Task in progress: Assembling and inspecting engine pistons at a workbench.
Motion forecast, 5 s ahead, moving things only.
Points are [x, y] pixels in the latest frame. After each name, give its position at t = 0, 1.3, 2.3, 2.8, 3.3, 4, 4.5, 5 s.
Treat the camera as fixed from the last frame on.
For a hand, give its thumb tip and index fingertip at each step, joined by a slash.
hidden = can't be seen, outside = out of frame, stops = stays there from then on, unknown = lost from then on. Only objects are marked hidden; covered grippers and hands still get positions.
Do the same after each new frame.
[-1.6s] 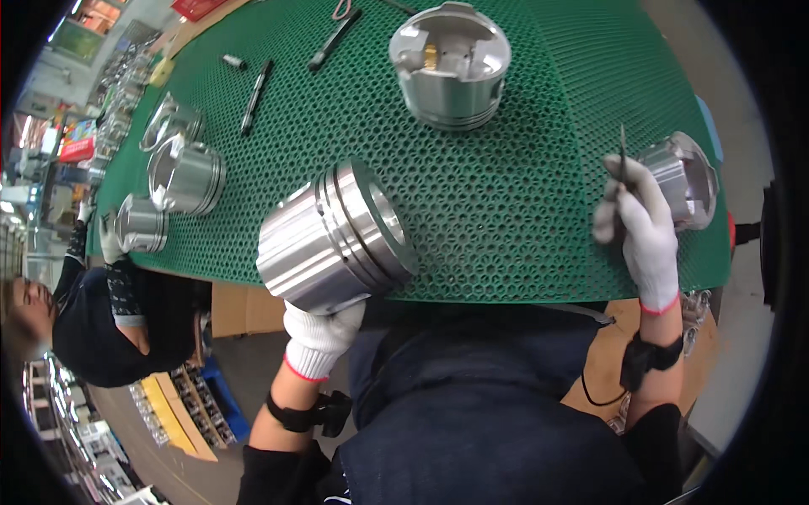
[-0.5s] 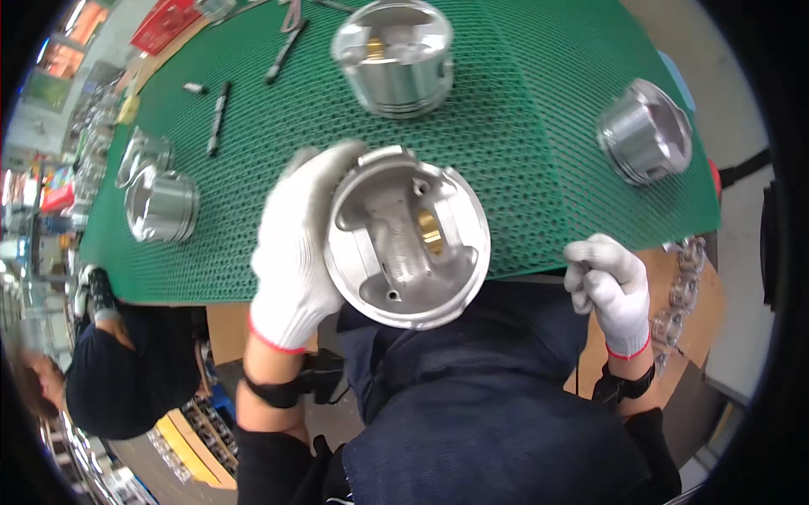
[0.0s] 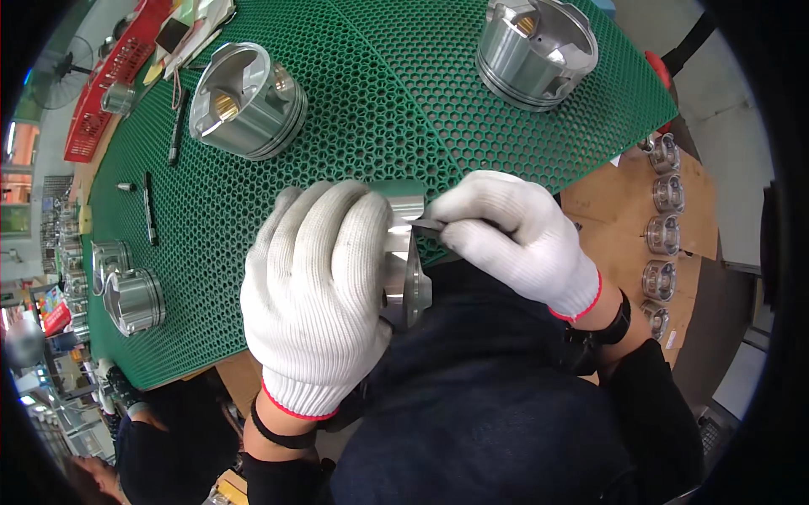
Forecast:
aluminum piston: [389, 256] [306, 225] [387, 207] [270, 227] [224, 257] [155, 363] [113, 348] [113, 348]
aluminum piston: [248, 102] [248, 102] [248, 102] [248, 102] [248, 102] [248, 102] [248, 102] [235, 226]
thin metal deburring scraper: [432, 227] [481, 276] [424, 260] hidden hidden hidden [511, 140] [534, 160]
left hand: [386, 259]/[372, 198] [266, 294]/[233, 254] [370, 138]/[376, 108] [274, 314]/[219, 263] [313, 390]/[270, 303] [194, 368]/[167, 355] [213, 208]/[187, 144] [270, 245]/[252, 227]
right hand: [447, 237]/[432, 221] [490, 280]/[463, 276] [443, 259]/[462, 241] unknown

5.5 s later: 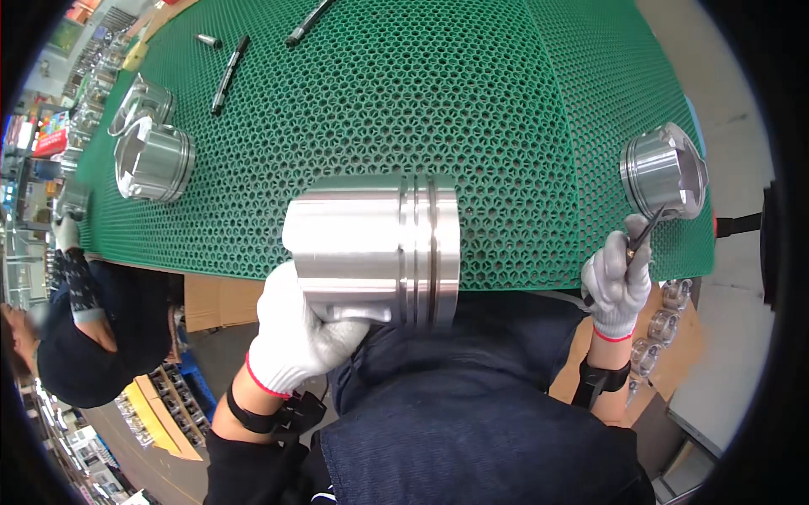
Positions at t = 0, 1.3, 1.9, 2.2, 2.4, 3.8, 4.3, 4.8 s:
aluminum piston: [373, 250] [519, 257] [489, 197] [489, 203] [480, 197] [587, 246] [522, 200] [448, 174]
thin metal deburring scraper: [642, 236] [533, 255] [522, 254] [503, 275] [515, 321] [535, 265] [603, 308] [649, 340]
left hand: [374, 290]/[374, 267] [486, 247]/[527, 184] [502, 138]/[524, 111] [509, 141]/[528, 115] [472, 148]/[492, 95] [544, 216]/[574, 167] [505, 146]/[545, 83] [397, 343]/[363, 230]
right hand: [651, 252]/[625, 208] [537, 272]/[533, 271] [529, 262]/[562, 264] [517, 285]/[547, 283] [529, 325]/[550, 323] [551, 279]/[548, 273] [631, 363]/[635, 342] [712, 336]/[707, 340]

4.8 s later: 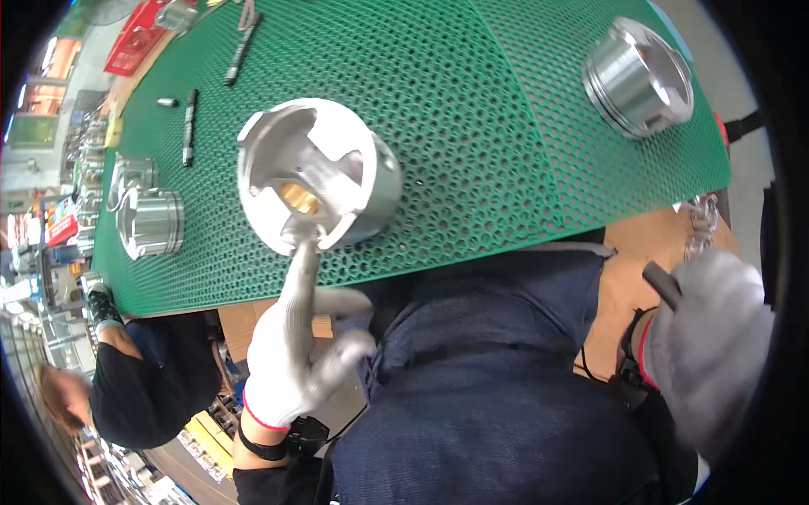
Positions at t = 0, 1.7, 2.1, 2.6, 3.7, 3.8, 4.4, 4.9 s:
aluminum piston: [316, 177] [126, 287] stops
aluminum piston: [637, 80] [644, 78] [483, 72] [350, 230] [369, 205] [417, 249] [463, 214] [438, 188]
thin metal deburring scraper: [662, 285] [574, 254] [617, 289] [594, 222] [549, 202] [524, 266] [483, 230] [502, 283]
left hand: [373, 338]/[311, 239] [647, 146]/[672, 95] [489, 86]/[485, 48] [337, 269]/[317, 244] [336, 189]/[298, 132] [410, 239]/[401, 166] [442, 164]/[449, 124] [443, 112]/[472, 88]
right hand: [738, 268]/[734, 273] [585, 245]/[594, 221] [610, 285]/[621, 271] [604, 197]/[557, 198] [547, 205]/[516, 184] [523, 252]/[509, 254] [503, 252]/[518, 245] [521, 289]/[556, 275]

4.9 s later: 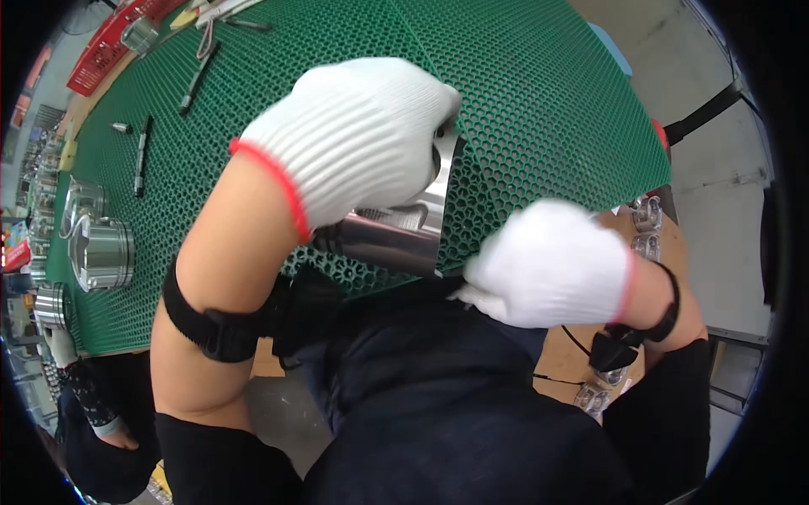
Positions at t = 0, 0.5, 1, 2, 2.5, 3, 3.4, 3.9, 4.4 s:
aluminum piston: [392, 208] [295, 201] [372, 225] [369, 187] [294, 200] [287, 192] [212, 270] [89, 311] hidden
thin metal deburring scraper: [458, 294] [475, 317] [506, 255] [491, 203] [473, 45] stops
left hand: [400, 134]/[426, 114] [338, 286]/[200, 186] [361, 210]/[360, 133] [357, 143]/[357, 75] [332, 348]/[266, 254] [302, 292]/[292, 234] [262, 337]/[231, 291] [101, 308]/[76, 297] [261, 286]/[279, 227]
right hand: [477, 295]/[509, 279] [473, 317]/[463, 322] [516, 258]/[493, 275] [493, 200]/[486, 192] [719, 305]/[717, 181] unknown

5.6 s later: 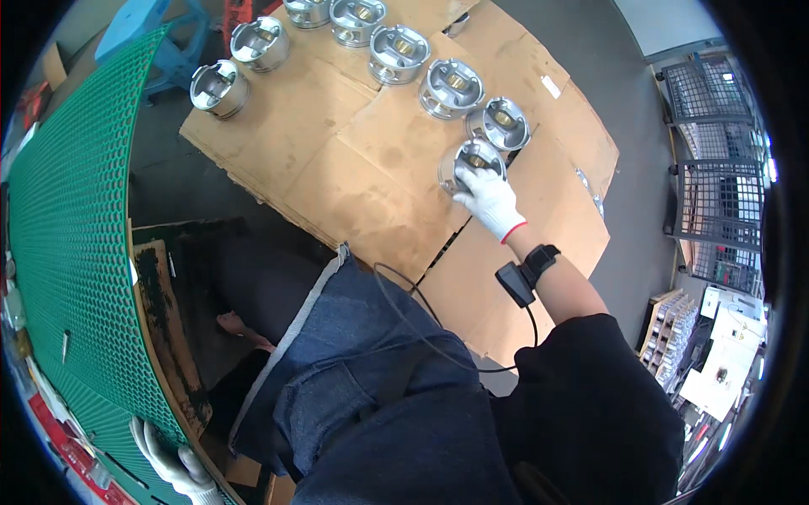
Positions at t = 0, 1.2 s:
aluminum piston: [471, 167] [178, 464]
aluminum piston: [499, 126] [81, 425]
left hand: [178, 447]/[140, 422] outside
right hand: [459, 199]/[462, 172] [138, 457]/[120, 464]

